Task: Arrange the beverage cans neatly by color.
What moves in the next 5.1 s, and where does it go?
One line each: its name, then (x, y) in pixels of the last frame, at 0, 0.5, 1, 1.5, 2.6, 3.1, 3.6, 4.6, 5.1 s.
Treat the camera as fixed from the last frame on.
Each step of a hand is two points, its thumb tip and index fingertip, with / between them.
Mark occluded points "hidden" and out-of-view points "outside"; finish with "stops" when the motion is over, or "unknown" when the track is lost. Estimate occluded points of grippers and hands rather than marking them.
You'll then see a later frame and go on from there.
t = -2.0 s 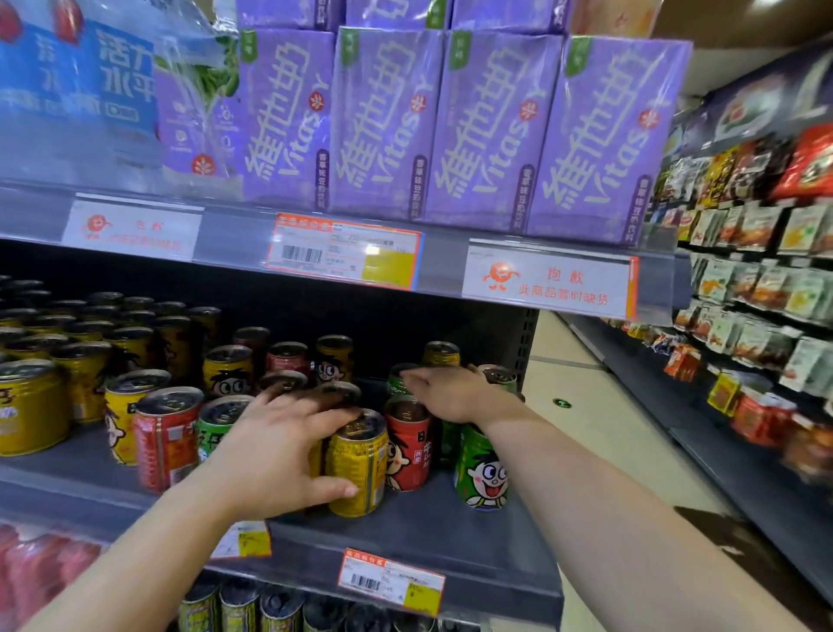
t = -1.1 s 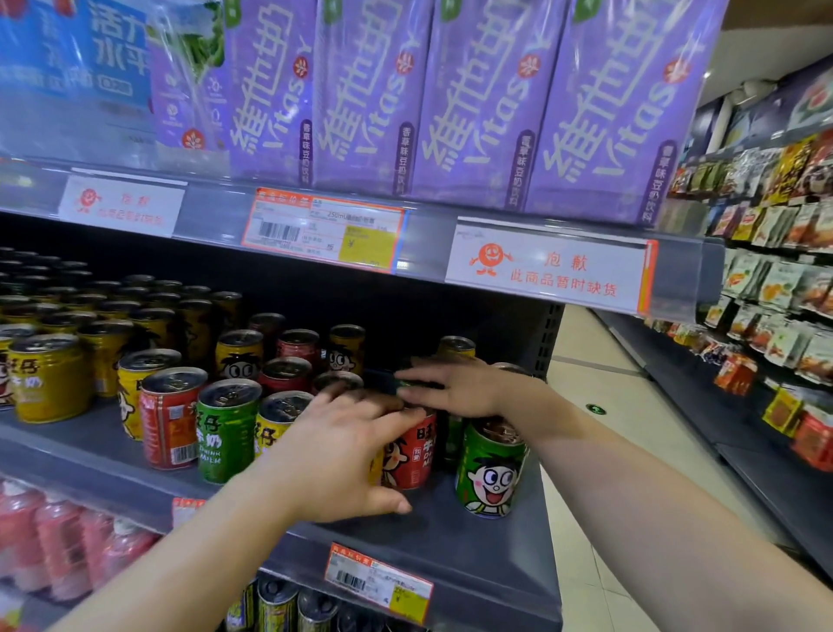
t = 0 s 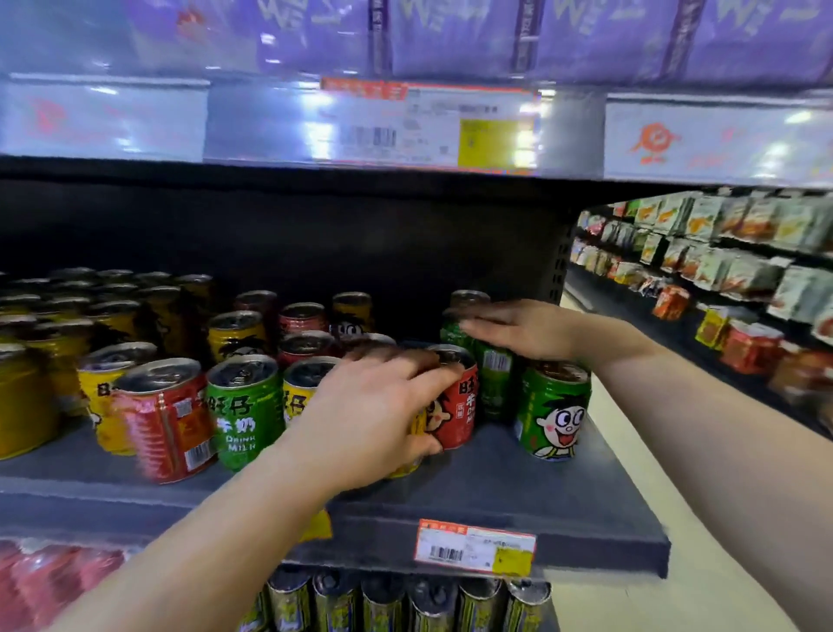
red milk can: (165, 420) (165, 420) (165, 420) (165, 420) (186, 415) hidden hidden hidden hidden
red milk can: (450, 400) (451, 391) (444, 384) (447, 392) (288, 417) (252, 410) (250, 409) (247, 408) (271, 407)
green milk can: (245, 409) (245, 409) (245, 409) (245, 409) (245, 409) (245, 409) (282, 350) (293, 377) (416, 449)
yellow milk can: (410, 437) (321, 388) stops
green milk can: (496, 378) (427, 350) stops
left hand: (434, 452)/(454, 360) (338, 455)/(315, 352) (348, 414)/(338, 334) (358, 391)/(341, 303) (186, 425)/(169, 371) (245, 439)/(220, 362) (238, 429)/(225, 367) (238, 431)/(225, 367) (271, 428)/(249, 370)
right hand: (461, 327)/(451, 312) (396, 433)/(411, 327) (390, 412)/(415, 330) (408, 399)/(447, 334) (253, 429)/(279, 358) (281, 355)/(289, 318) (283, 358)/(310, 342) (280, 400)/(271, 322) (387, 471)/(395, 355)

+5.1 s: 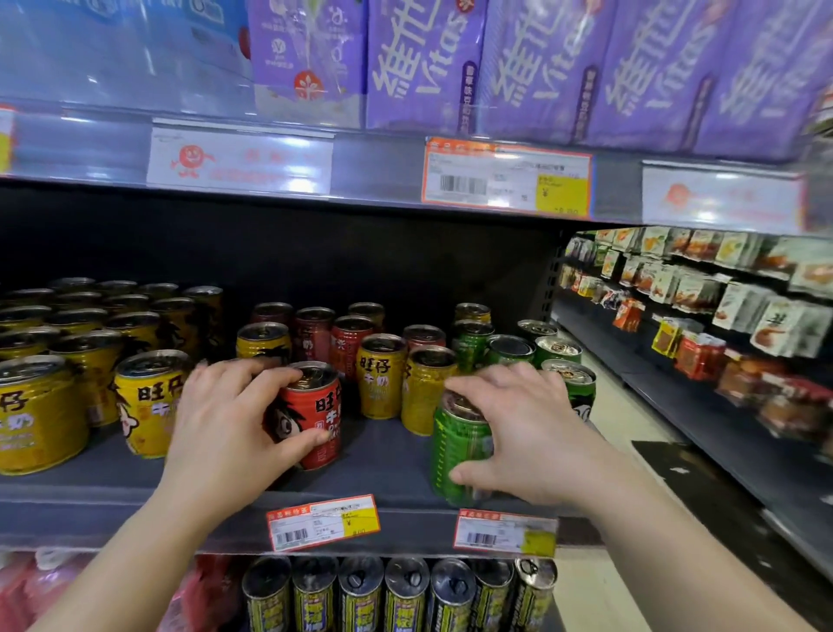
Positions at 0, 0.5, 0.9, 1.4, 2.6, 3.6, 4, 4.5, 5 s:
red milk can: (310, 414) (315, 414) (306, 415) (294, 420) stops
green milk can: (462, 446) (509, 408) (480, 385) (509, 391) stops
yellow milk can: (152, 403) (152, 403) (152, 403) (158, 392) (116, 378) (450, 425) (440, 420) (439, 422) (451, 428)
yellow milk can: (263, 343) (263, 343) (263, 343) (263, 343) (263, 343) (277, 336) (268, 339) (341, 335) (390, 414)
left hand: (324, 433)/(291, 379) (329, 432)/(296, 378) (330, 437)/(300, 374) (250, 410)/(203, 339) (135, 404)/(153, 319) (300, 339)/(289, 307) (284, 358)/(266, 318) (352, 338)/(344, 293) (408, 404)/(398, 357)
right hand: (439, 466)/(436, 363) (485, 444)/(498, 380) (448, 419)/(467, 352) (356, 398)/(364, 334) (259, 419)/(282, 326) (424, 458)/(471, 375) (415, 453)/(464, 369) (413, 428)/(448, 356) (419, 439)/(444, 363)

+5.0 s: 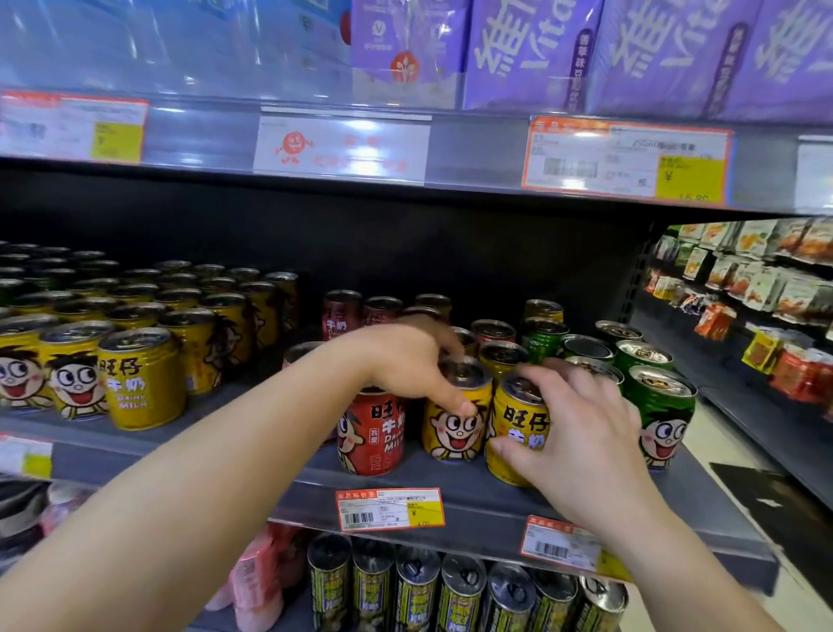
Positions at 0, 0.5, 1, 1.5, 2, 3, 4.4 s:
red milk can: (302, 356) (305, 391) (310, 368) (250, 377) (260, 372) stops
red milk can: (372, 430) (372, 430) (344, 407) (308, 383) (328, 400) stops
left hand: (477, 401)/(465, 352) (332, 436)/(336, 325) (320, 391)/(321, 325) (267, 413)/(269, 337) (397, 386)/(409, 316) (467, 411)/(483, 328) (447, 351)/(470, 320)
right hand: (487, 438)/(516, 362) (379, 436)/(387, 361) (347, 427)/(356, 356) (309, 398)/(328, 339) (458, 323)/(456, 312) (484, 350)/(484, 336) (516, 331)/(508, 323)

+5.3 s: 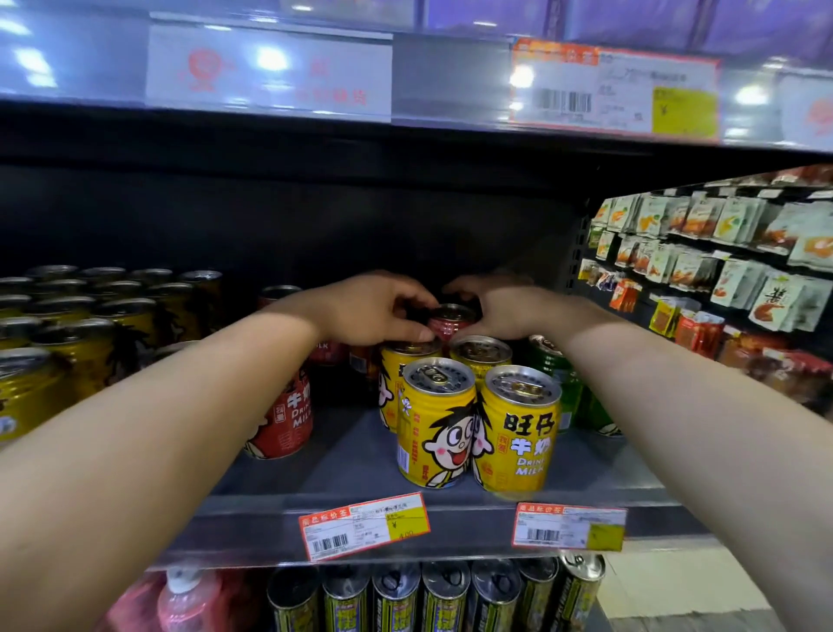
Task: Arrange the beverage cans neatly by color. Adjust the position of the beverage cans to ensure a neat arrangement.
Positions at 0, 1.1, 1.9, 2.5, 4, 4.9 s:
red milk can: (450, 322) (333, 326) (344, 373) stops
left hand: (432, 332)/(442, 300) (339, 349)/(332, 298) (408, 381)/(424, 303) (572, 382)/(526, 314) (622, 331)/(569, 281) (615, 322)/(555, 275)
right hand: (438, 343)/(441, 290) (405, 320)/(392, 300) (494, 354)/(472, 315) (568, 358)/(556, 333) (525, 297)/(507, 270) (508, 304)/(493, 282)

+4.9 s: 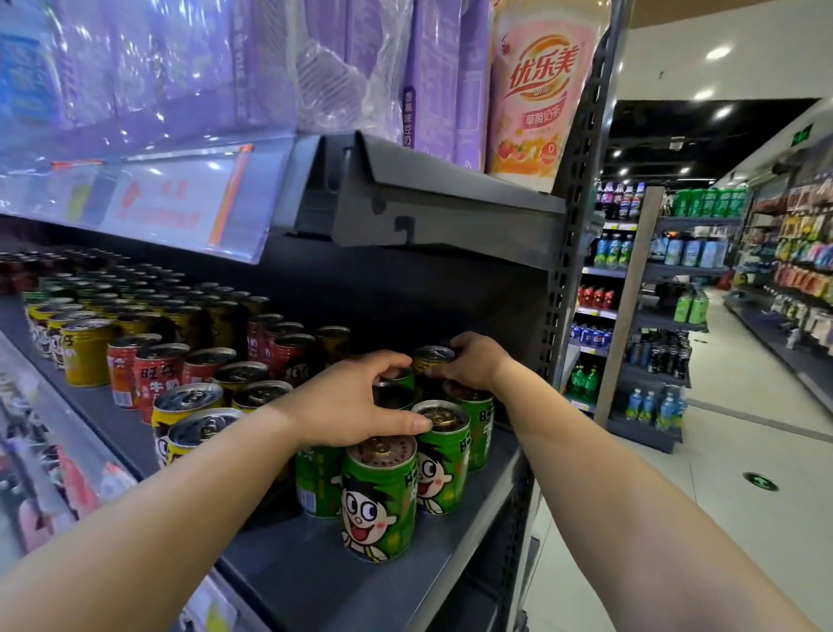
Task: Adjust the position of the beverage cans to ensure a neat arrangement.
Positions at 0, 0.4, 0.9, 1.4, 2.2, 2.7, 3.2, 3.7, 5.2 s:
yellow milk can: (433, 366) (428, 370) (434, 334) (341, 341) (300, 342) (322, 375) (325, 378) hidden hidden
red milk can: (207, 366) (207, 366) (207, 366) (207, 366) (207, 366) (207, 366) (207, 366) (207, 366) (138, 412)
left hand: (429, 421)/(418, 350) (428, 424)/(415, 352) (411, 383)/(386, 324) (289, 387)/(288, 328) (163, 388)/(198, 345) (181, 365)/(213, 329) (191, 364)/(232, 329) (152, 344)/(188, 315) (80, 327)/(172, 328)
right hand: (420, 374)/(449, 349) (413, 376)/(434, 359) (419, 343)/(436, 315) (289, 365)/(339, 302) (239, 348)/(300, 306) (254, 366)/(330, 360) (277, 354)/(329, 348) (171, 360)/(201, 336) (127, 347)/(185, 323)

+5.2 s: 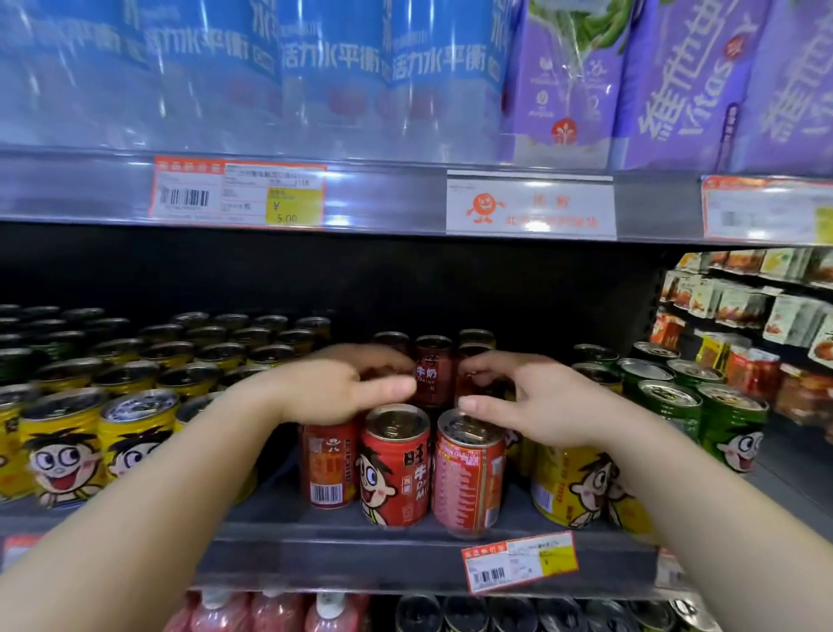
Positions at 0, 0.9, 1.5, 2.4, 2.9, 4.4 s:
red milk can: (474, 370) (475, 373) (464, 383) (441, 392) (441, 392) hidden
left hand: (421, 388)/(421, 365) (423, 384)/(436, 337) (422, 381)/(431, 333) (382, 381)/(392, 337) (369, 379)/(380, 344) (496, 390)/(489, 361)
right hand: (455, 397)/(453, 353) (465, 377)/(456, 337) (460, 376)/(459, 367) (452, 371)/(437, 342) (454, 372)/(441, 356) (510, 354)/(488, 328)

